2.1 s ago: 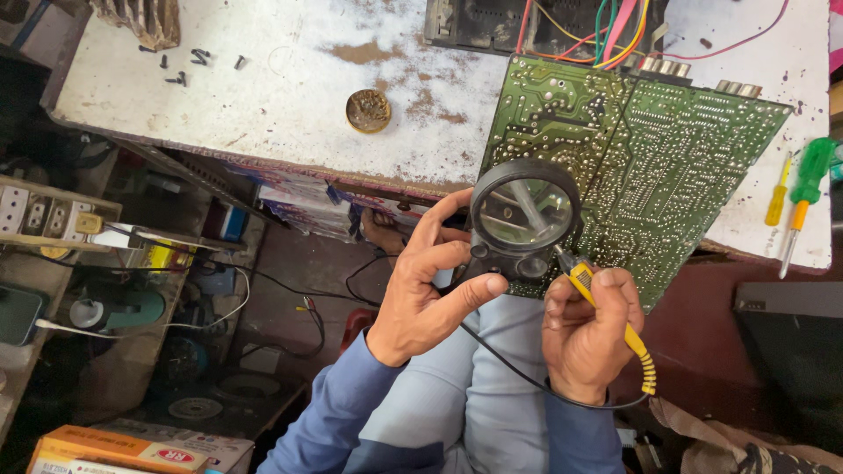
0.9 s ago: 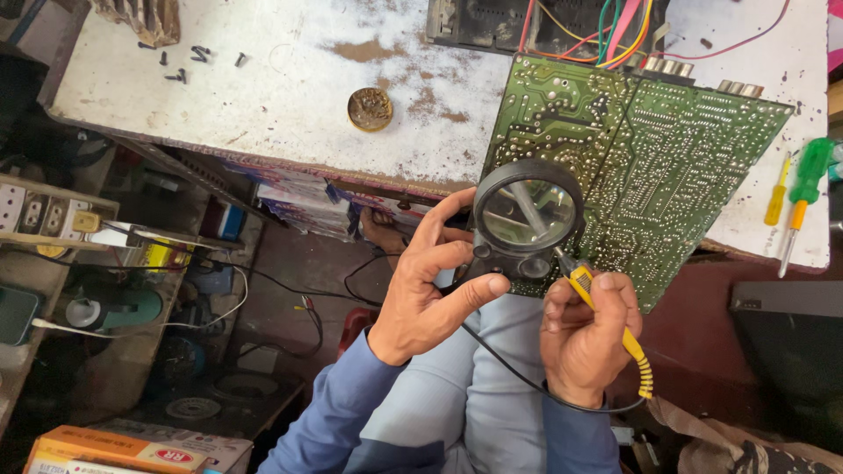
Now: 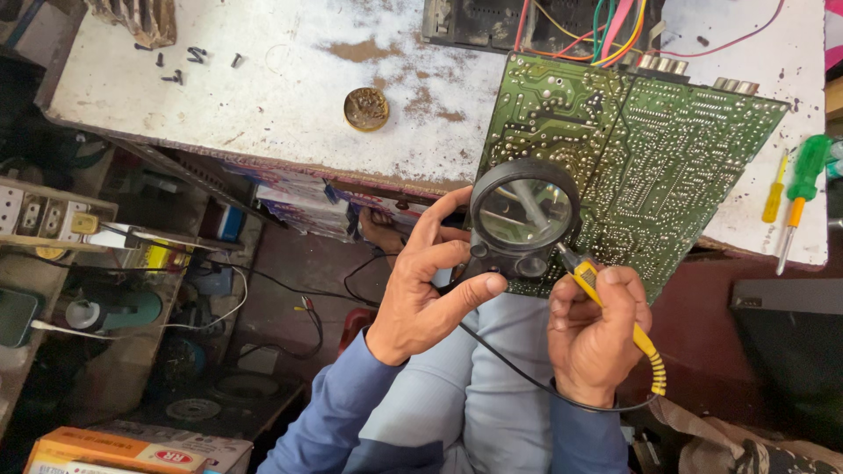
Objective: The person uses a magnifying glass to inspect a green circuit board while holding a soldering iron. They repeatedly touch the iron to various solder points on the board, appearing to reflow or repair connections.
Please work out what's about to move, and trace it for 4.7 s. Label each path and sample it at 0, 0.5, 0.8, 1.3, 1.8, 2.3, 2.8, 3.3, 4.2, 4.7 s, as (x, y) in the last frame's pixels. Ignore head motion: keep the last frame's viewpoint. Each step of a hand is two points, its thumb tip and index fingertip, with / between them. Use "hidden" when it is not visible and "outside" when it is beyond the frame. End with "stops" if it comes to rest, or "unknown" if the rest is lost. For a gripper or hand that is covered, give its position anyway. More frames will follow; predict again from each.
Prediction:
black magnifying glass: (522, 219) (520, 216) (522, 219) (529, 197) (534, 193) (540, 194) (542, 196) (539, 199) (512, 217) (513, 219)
left hand: (502, 291)/(475, 271) (500, 290)/(480, 269) (500, 289)/(475, 268) (507, 271)/(492, 255) (512, 269)/(483, 256) (514, 271)/(494, 249) (515, 272)/(495, 247) (514, 275)/(493, 248) (493, 289)/(485, 261) (495, 291)/(481, 266)
right hand: (612, 275)/(600, 276) (610, 274)/(595, 274) (622, 276)/(610, 275) (608, 280)/(611, 264) (584, 279)/(594, 263) (588, 283)/(594, 267) (600, 280)/(601, 269) stops

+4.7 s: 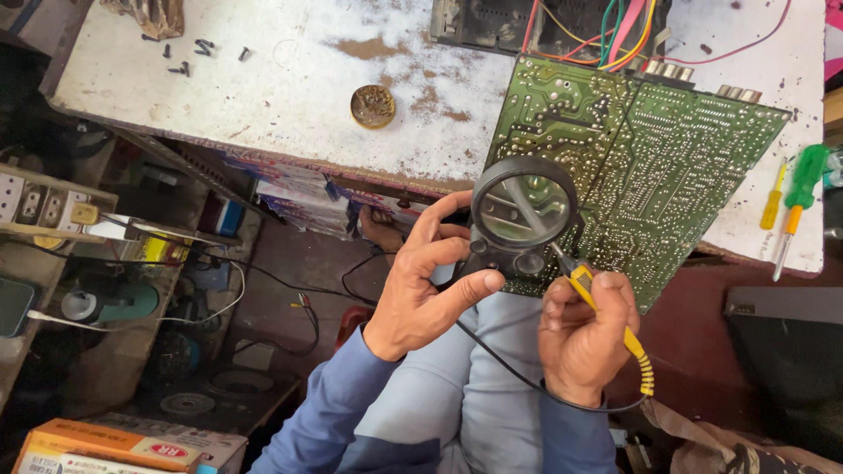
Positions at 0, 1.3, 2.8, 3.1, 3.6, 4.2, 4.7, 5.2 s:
left hand: (502, 287)/(488, 262) (499, 285)/(488, 262) (497, 290)/(478, 268) stops

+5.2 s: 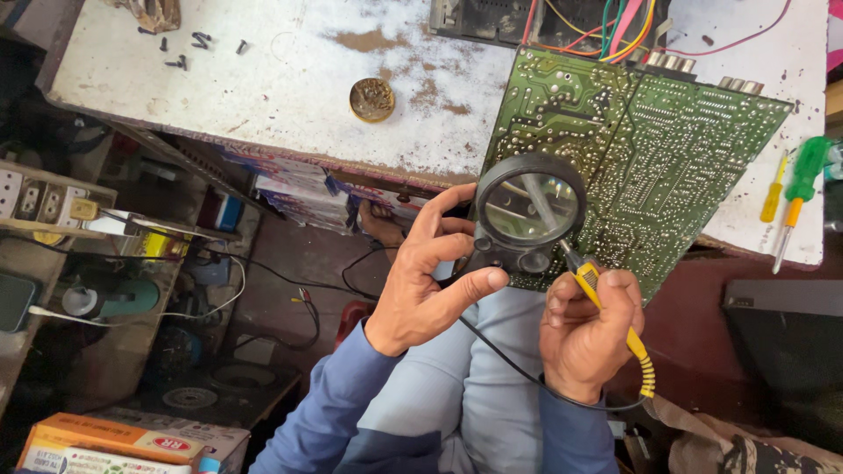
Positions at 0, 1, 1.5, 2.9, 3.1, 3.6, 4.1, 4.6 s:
yellow soldering iron: (589, 278) (550, 290) (548, 291) (596, 289) (576, 293) (569, 284) stops
right hand: (616, 279)/(597, 273) (560, 298)/(563, 283) (557, 298)/(561, 282) (619, 296)/(614, 293) (593, 300)/(592, 285) (586, 289)/(584, 275) (568, 290)/(575, 276) (575, 291)/(580, 276)

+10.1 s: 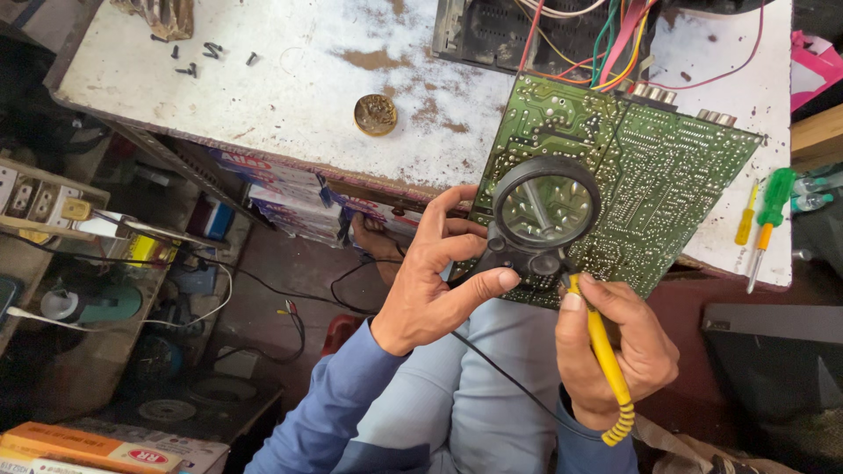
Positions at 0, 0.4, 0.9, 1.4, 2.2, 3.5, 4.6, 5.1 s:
black magnifying glass: (543, 216) (543, 215) (549, 210) (546, 212) (545, 213) (548, 156) stops
yellow soldering iron: (577, 288) (575, 288) (573, 289) (578, 289) (578, 289) (582, 245) (569, 238) (582, 233)
left hand: (511, 285)/(493, 258) (513, 285)/(492, 261) (516, 280)/(497, 253) (515, 281)/(493, 257) (514, 280)/(494, 256) (515, 233)/(480, 226) (515, 233)/(492, 217) (518, 233)/(491, 218)
right hand: (577, 288)/(588, 277) (575, 287)/(587, 276) (575, 288)/(586, 277) (578, 291)/(589, 277) (581, 290)/(591, 279) (584, 253)/(596, 236) (562, 242)/(582, 227) (584, 237)/(593, 221)

